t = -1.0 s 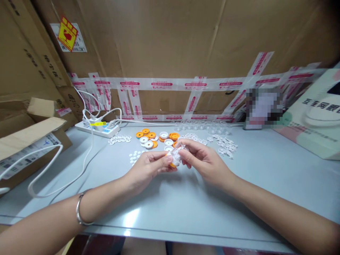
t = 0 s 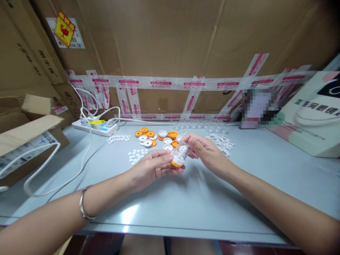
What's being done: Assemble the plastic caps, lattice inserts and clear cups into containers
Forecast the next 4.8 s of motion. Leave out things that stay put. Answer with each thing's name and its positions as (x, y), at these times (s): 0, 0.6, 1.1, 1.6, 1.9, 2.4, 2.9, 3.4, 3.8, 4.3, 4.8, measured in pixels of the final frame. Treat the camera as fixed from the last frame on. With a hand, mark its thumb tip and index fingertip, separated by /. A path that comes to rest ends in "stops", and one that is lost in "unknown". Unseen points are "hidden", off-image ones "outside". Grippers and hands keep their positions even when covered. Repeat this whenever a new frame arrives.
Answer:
clear container with orange and white cap: (180, 156) (171, 147) (177, 150) (250, 137) (281, 131) stops
white round cap: (148, 142) (148, 142) (148, 142) (148, 142) (148, 142) (148, 142) (148, 142) (148, 142) (148, 142) (148, 142) (170, 154)
left hand: (177, 155)/(183, 159) (175, 153)/(171, 149) (180, 166)/(167, 150) (170, 154)/(169, 149) (166, 150)/(167, 146) (117, 124)/(118, 125) (107, 141)/(109, 142) (170, 167)/(173, 172) (163, 153)/(164, 151) (152, 146)/(148, 141) (169, 159)/(169, 151)
right hand: (186, 140)/(184, 150) (184, 137)/(175, 137) (175, 152)/(173, 147) unknown

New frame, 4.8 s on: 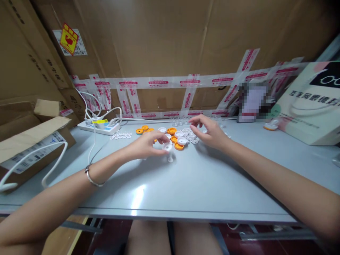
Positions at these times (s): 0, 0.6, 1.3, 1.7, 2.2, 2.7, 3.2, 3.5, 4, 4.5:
white round cap: (167, 147) (170, 159) stops
left hand: (167, 152)/(167, 144) (155, 153)/(158, 146) (117, 150)/(117, 151) (118, 148)/(118, 150) (148, 151)/(151, 153) (168, 155)/(168, 157) (169, 156)/(170, 159) (165, 156)/(169, 157) (163, 158)/(170, 158) (164, 159)/(171, 158)
right hand: (192, 128)/(189, 125) (178, 150)/(177, 146) (178, 157)/(176, 151) (178, 154)/(176, 149) (171, 166)/(170, 155) (170, 161)/(169, 155) (171, 162)/(168, 156) (172, 160)/(171, 153) (173, 158)/(169, 158) (173, 159)/(166, 159)

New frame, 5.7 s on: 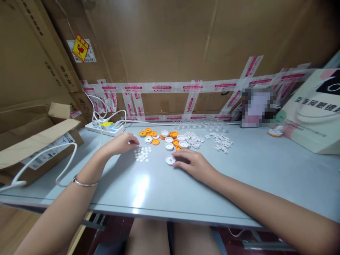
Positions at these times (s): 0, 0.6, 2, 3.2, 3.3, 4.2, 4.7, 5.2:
left hand: (137, 145)/(139, 146) (136, 152)/(136, 152) (164, 160)/(167, 163) (138, 150)/(140, 151) (137, 149)/(140, 150) (165, 159)/(169, 160) (163, 163)/(169, 165) (163, 164)/(168, 165)
right hand: (174, 163)/(170, 158) (173, 165)/(168, 154) (171, 165)/(168, 153) (172, 161)/(171, 150) (174, 156)/(173, 148) (176, 155)/(174, 156) (176, 160)/(171, 161) (176, 161)/(171, 163)

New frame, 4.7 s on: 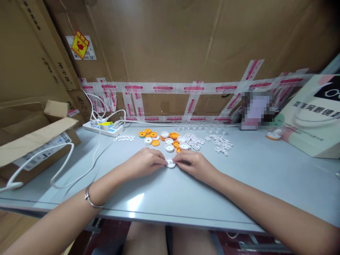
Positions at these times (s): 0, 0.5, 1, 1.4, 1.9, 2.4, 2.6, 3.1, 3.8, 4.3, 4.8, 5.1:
orange round cap: (178, 150) (178, 150) (178, 150) (178, 150) (178, 150) (178, 150) (178, 150) (178, 150) (178, 151) (178, 145) (172, 160) (163, 151)
left hand: (164, 165)/(170, 167) (164, 166)/(169, 167) (164, 166)/(169, 167) (164, 165)/(169, 166) (164, 165)/(169, 166) (163, 162)/(168, 163) (166, 162)/(169, 159) (169, 168)/(174, 154) (167, 158)/(169, 151) (167, 152)/(170, 149) (174, 156)/(173, 156) (163, 154)/(169, 145)
right hand: (177, 162)/(172, 163) (177, 163)/(172, 165) (177, 163)/(172, 165) (177, 163)/(173, 166) (178, 165)/(173, 166) (179, 158)/(175, 159) (188, 144)/(187, 148) (185, 149)/(184, 144) (180, 154)/(179, 155) (182, 145)/(181, 147) (175, 157)/(174, 159) (174, 168)/(173, 155)

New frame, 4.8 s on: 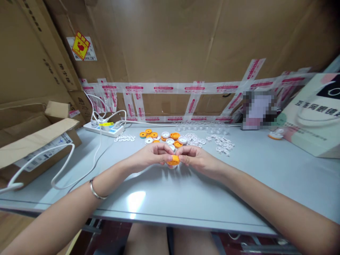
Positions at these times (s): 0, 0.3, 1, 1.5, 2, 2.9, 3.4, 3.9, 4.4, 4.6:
white round cap: (172, 166) (172, 166) (172, 165) (174, 165) (174, 167) (174, 165) (179, 152) (181, 150) (180, 152) (178, 160)
orange round cap: (174, 160) (165, 151) (168, 158) (171, 160) (172, 164) (172, 161) (177, 150) (178, 150) (177, 152) (175, 158)
left hand: (175, 157)/(174, 157) (165, 155)/(170, 145) (167, 163)/(170, 155) (171, 166)/(175, 158) (173, 169)/(176, 162) (172, 166)/(173, 164) (178, 157)/(179, 147) (182, 159)/(177, 150) (180, 158)/(179, 151) (179, 162)/(180, 157)
right hand: (177, 157)/(176, 159) (175, 168)/(174, 155) (173, 169)/(171, 162) (171, 169)/(170, 163) (172, 172)/(170, 161) (178, 160)/(176, 154) (181, 151)/(177, 150) (184, 149)/(178, 151) (182, 151)/(179, 152) (178, 157)/(176, 161)

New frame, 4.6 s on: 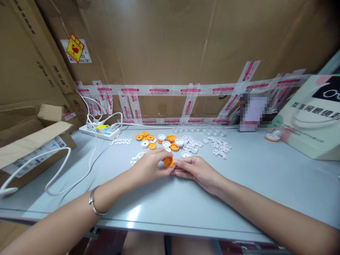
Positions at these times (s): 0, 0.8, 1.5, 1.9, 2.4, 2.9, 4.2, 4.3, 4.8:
white lattice insert: hidden (215, 150) (186, 142) (169, 144) (167, 142) (166, 142) (173, 150) (174, 150) (174, 153)
white lattice insert: hidden hidden hidden hidden (201, 142) (199, 133) (177, 150) (177, 150) (176, 153)
left hand: (173, 167)/(175, 162) (168, 171)/(174, 159) (175, 159)/(176, 150) (169, 148)/(164, 147) (165, 144)/(160, 144) (164, 144)/(160, 144) (172, 153)/(167, 153) (173, 152)/(166, 154) (172, 155)/(169, 156)
right hand: (172, 162)/(170, 166) (210, 152)/(221, 153) (184, 139)/(188, 142) (174, 135)/(176, 142) (199, 143)/(199, 142) (198, 133)/(203, 135) (177, 154)/(177, 139) (176, 154)/(176, 139) (173, 156)/(172, 141)

